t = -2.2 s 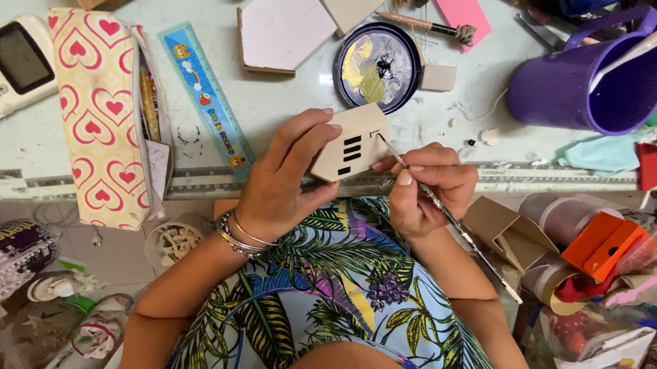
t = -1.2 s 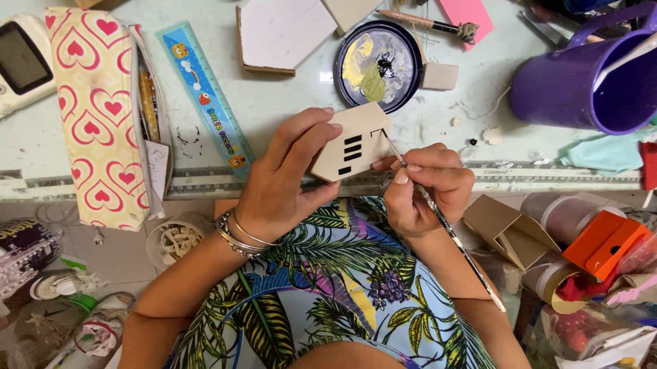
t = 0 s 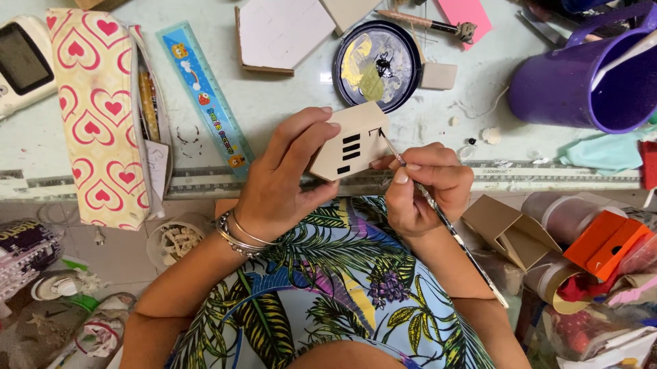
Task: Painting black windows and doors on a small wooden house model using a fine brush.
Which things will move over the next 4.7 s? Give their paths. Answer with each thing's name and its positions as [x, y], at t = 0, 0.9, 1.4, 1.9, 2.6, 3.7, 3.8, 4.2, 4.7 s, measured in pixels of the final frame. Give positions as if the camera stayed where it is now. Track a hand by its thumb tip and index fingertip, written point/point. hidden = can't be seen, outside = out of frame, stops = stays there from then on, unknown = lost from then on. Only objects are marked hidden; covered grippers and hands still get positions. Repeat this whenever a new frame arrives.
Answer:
small wooden house model: [349, 141] [348, 143] [349, 142] [349, 143] [315, 152] [319, 145] [319, 145] [322, 146] [328, 143]
fine paintbrush: [442, 217] [448, 225] [448, 225] [438, 219] [495, 200] [477, 152] [463, 141] [455, 140] [457, 141]
left hand: [331, 170]/[334, 129] [329, 170]/[334, 130] [330, 171]/[333, 128] [329, 169]/[333, 128] [310, 186]/[288, 123] [327, 183]/[289, 116] [323, 181]/[291, 114] [334, 180]/[293, 111] [325, 178]/[302, 119]
right hand: [404, 168]/[417, 175] [405, 180]/[420, 183] [399, 173]/[413, 177] [397, 171]/[406, 178] [479, 170]/[497, 171] [430, 119]/[440, 119] [413, 108]/[421, 108] [405, 107]/[410, 104] [410, 105]/[416, 104]

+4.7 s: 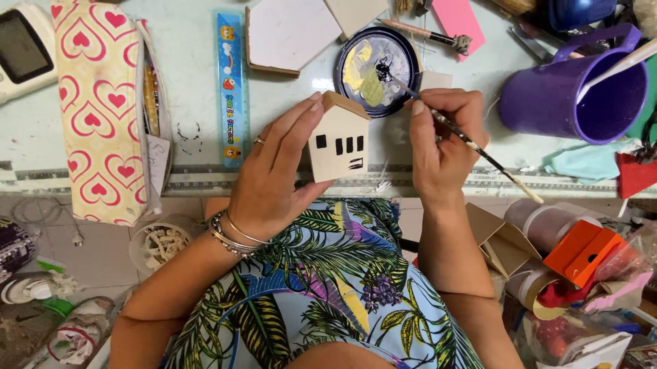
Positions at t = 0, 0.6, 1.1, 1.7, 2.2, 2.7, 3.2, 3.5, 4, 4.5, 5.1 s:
fine paintbrush: [465, 138] [462, 136] [459, 135] [421, 229] [404, 224] [406, 222] [412, 216] stops
left hand: [331, 173]/[318, 112] [334, 172]/[320, 110] [333, 171]/[320, 110] [323, 157]/[314, 110] [320, 166]/[314, 111] [319, 170]/[314, 110] [318, 165]/[314, 111] [323, 166]/[316, 110] stops
right hand: [422, 103]/[427, 103] [422, 102]/[428, 98] [420, 103]/[424, 101] [369, 198]/[375, 195] [356, 186]/[367, 190] [356, 185]/[365, 189] [356, 182]/[383, 185] stops

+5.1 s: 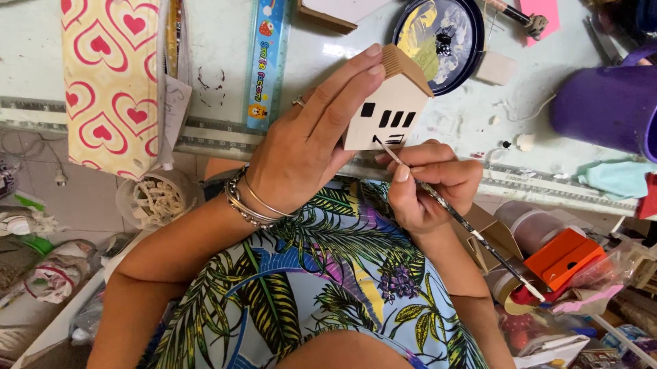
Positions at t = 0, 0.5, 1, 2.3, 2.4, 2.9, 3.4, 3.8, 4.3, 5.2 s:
left hand: [358, 144]/[375, 72] [355, 147]/[376, 72] [356, 148]/[375, 72] [362, 135]/[376, 72] [362, 137]/[375, 72] [367, 134]/[377, 74] [358, 134]/[377, 74] [361, 132]/[377, 72] [358, 134]/[377, 74] [364, 132]/[379, 73]
right hand: [399, 167]/[424, 175] [398, 168]/[426, 177] [397, 170]/[426, 178] [403, 173]/[428, 180] [402, 171]/[429, 180] [405, 168]/[431, 183] [404, 167]/[430, 182] [404, 167]/[431, 182] [408, 166]/[434, 180] [421, 163]/[442, 180]

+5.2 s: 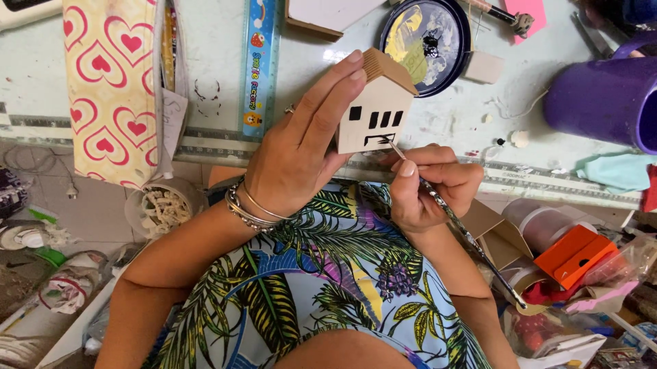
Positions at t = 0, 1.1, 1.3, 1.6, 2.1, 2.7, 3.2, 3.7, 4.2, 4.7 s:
fine paintbrush: [456, 222] [444, 221] [454, 223] [444, 222] [442, 225] [440, 226] [442, 227] [442, 228] [504, 186] [508, 131]
right hand: [407, 162]/[429, 178] [393, 164]/[418, 179] [407, 162]/[428, 180] [396, 168]/[420, 182] [393, 170]/[413, 186] [391, 169]/[407, 187] [394, 166]/[416, 184] [394, 167]/[414, 184] [476, 131]/[489, 136] [465, 81]/[468, 81]

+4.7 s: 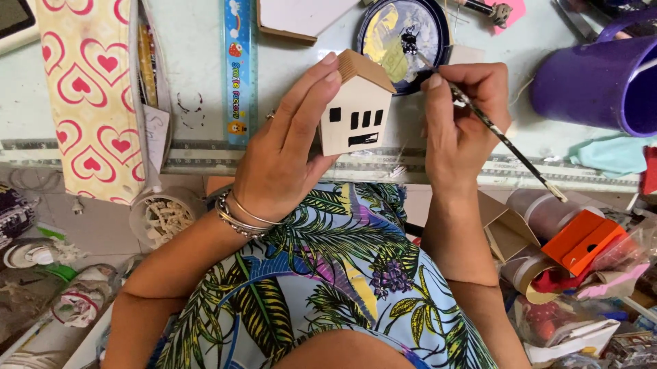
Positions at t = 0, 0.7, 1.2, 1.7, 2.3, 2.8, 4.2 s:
fine paintbrush: [488, 124] [483, 217] [433, 220] [433, 221] [431, 222] [434, 222] [439, 221]
right hand: [441, 76]/[445, 76] [432, 166]/[443, 174] [380, 179]/[398, 178] [377, 178]/[393, 178] [376, 178]/[391, 180] [379, 180]/[392, 180] [384, 173]/[401, 177]

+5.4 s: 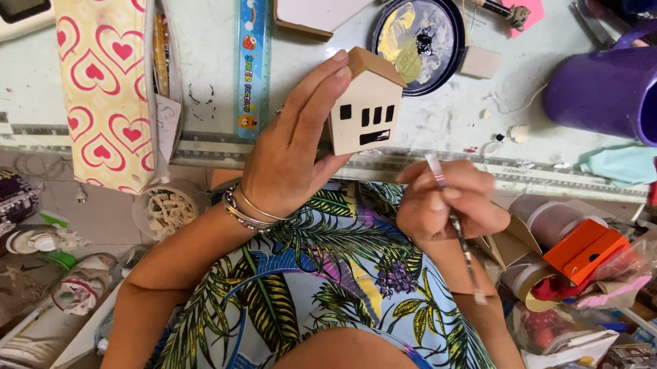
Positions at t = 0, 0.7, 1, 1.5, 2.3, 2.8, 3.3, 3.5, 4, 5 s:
small wooden house model: [365, 101] [392, 120] [394, 133] [373, 135] [387, 131] [378, 124] stops
fine paintbrush: [455, 222] [466, 163] [465, 159] [491, 144] [479, 160] [455, 199] [440, 224] stops
left hand: [354, 136]/[342, 77] [359, 185]/[337, 61] [370, 186]/[378, 100] [384, 196]/[345, 85] [351, 150]/[352, 102] [354, 164]/[358, 107] [340, 166]/[363, 101] [342, 165]/[364, 103] stops
right hand: [441, 195]/[452, 195] [406, 162]/[455, 118] [427, 162]/[446, 122] [444, 137]/[494, 89] [478, 157]/[493, 116] [446, 184]/[465, 179] [395, 183]/[402, 185] [392, 181]/[401, 177] stops

